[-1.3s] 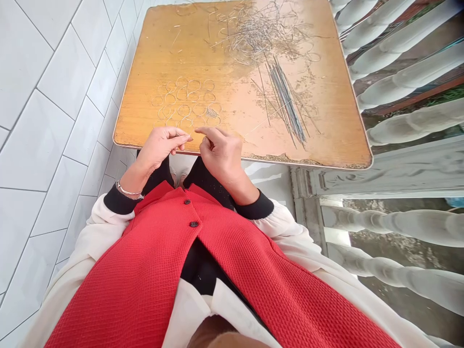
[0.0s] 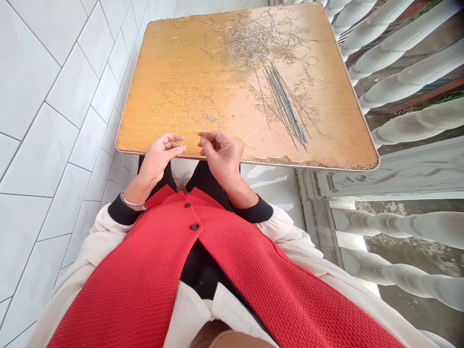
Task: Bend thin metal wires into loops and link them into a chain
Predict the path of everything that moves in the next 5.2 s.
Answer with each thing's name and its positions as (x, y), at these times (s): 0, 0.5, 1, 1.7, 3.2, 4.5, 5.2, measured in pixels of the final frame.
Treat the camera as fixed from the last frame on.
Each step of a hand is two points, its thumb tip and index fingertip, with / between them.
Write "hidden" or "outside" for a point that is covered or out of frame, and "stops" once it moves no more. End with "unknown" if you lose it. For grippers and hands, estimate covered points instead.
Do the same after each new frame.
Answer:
left hand: (185, 148)/(182, 140) (182, 136)/(182, 136) (188, 136)/(188, 146) (187, 137)/(186, 146) (189, 148)/(187, 156) (185, 141)/(184, 146) (185, 140)/(187, 146)
right hand: (200, 137)/(195, 137) (198, 135)/(191, 143) (199, 134)/(192, 145) (197, 146)/(186, 145) (190, 140)/(191, 148) (193, 144)/(192, 149) (194, 147)/(187, 150)

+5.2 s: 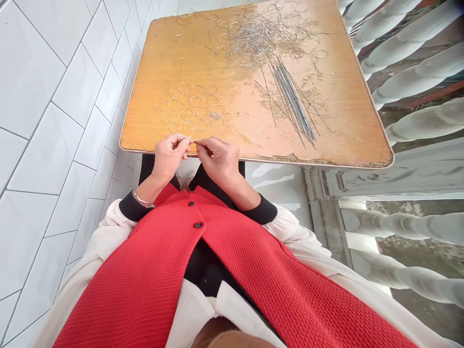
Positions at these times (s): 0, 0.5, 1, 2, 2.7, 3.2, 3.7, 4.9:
left hand: (188, 138)/(191, 144) (189, 137)/(189, 145) (189, 133)/(187, 141) (197, 139)/(191, 150) (194, 138)/(189, 142) (195, 136)/(192, 148) (195, 136)/(186, 152) (193, 140)/(192, 135)
right hand: (198, 145)/(190, 148) (196, 144)/(191, 147) (196, 141)/(193, 142) (190, 142)/(194, 145) (189, 135)/(201, 145) (195, 134)/(206, 144) (193, 136)/(204, 143) (200, 124)/(198, 134)

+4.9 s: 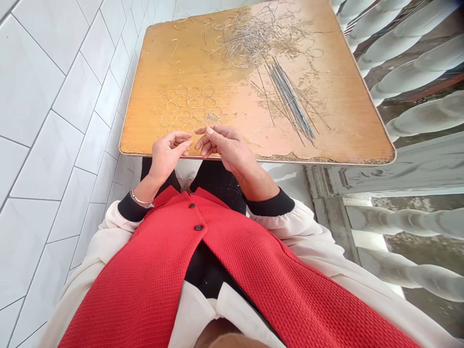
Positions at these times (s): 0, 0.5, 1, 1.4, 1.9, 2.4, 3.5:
thin metal wire: (194, 137) (196, 136) (196, 137) (195, 137) (195, 136) (194, 136) (231, 102)
left hand: (192, 142)/(191, 137) (193, 133)/(191, 139) (193, 135)/(189, 139) (191, 138)/(187, 140) (193, 137)/(188, 139) (193, 130)/(188, 136) (191, 119)/(193, 113)
right hand: (197, 126)/(196, 136) (199, 140)/(195, 142) (203, 138)/(196, 141) (201, 142)/(193, 141) (202, 138)/(193, 140) (195, 142)/(198, 132) (237, 106)/(233, 97)

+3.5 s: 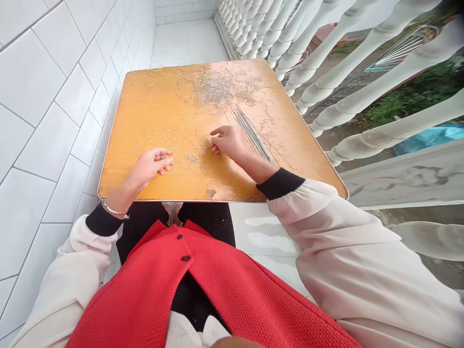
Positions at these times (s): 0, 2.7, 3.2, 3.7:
tangled pile of wires: (215, 90) (215, 90) (215, 90) (196, 71)
left hand: (172, 162)/(173, 157) (158, 149)/(159, 144) stops
right hand: (213, 145)/(208, 137) outside unknown

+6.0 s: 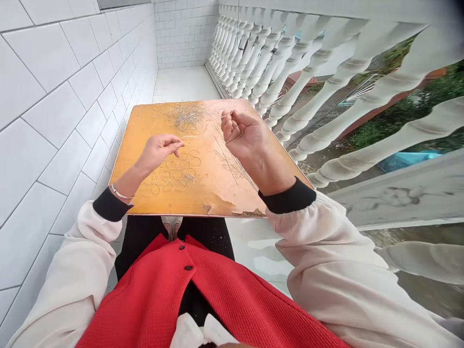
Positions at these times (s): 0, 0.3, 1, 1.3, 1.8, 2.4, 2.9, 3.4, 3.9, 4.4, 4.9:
thin metal wire: (194, 148) (187, 178) (190, 187) (191, 186) (189, 191) (192, 188) (187, 189) (183, 190) (183, 192) (178, 197) (174, 200)
left hand: (182, 145)/(185, 150) (175, 169)/(178, 175) (178, 180)/(179, 185) (184, 178)/(186, 182) (181, 175)/(181, 178) (187, 180)/(187, 183) (181, 173)/(184, 184) (174, 174)/(183, 185) (183, 186)/(185, 194) (174, 183)/(177, 190) (173, 180)/(175, 188)
right hand: (228, 114)/(230, 119) (255, 154)/(248, 137) (187, 192)/(189, 199) (188, 188)/(188, 194) (194, 198)/(189, 198) (194, 187)/(189, 196) (188, 188)/(183, 197) (186, 190)/(183, 199) (182, 194)/(178, 202) (179, 205)/(178, 204) (174, 210)/(173, 210)

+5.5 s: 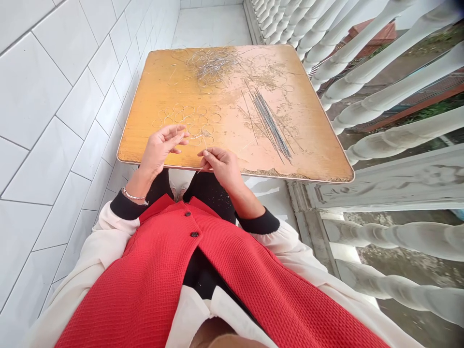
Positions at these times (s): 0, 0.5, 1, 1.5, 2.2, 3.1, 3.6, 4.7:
thin metal wire: (197, 141) (201, 141) (197, 136) (184, 149) (181, 151) (187, 162) (194, 158) (187, 151)
left hand: (185, 132)/(185, 130) (189, 148)/(189, 147) (183, 126)/(183, 133) (181, 131)/(188, 133) (176, 125)/(178, 141) (178, 144)/(180, 152) (181, 152)/(183, 159) (183, 151)/(186, 158)
right hand: (200, 150)/(198, 158) (212, 143)/(210, 149) (204, 149)/(202, 156) (183, 160)/(186, 171) (190, 163)/(181, 161) (199, 165)/(190, 167) (203, 150)/(204, 154) (191, 151)/(184, 153)

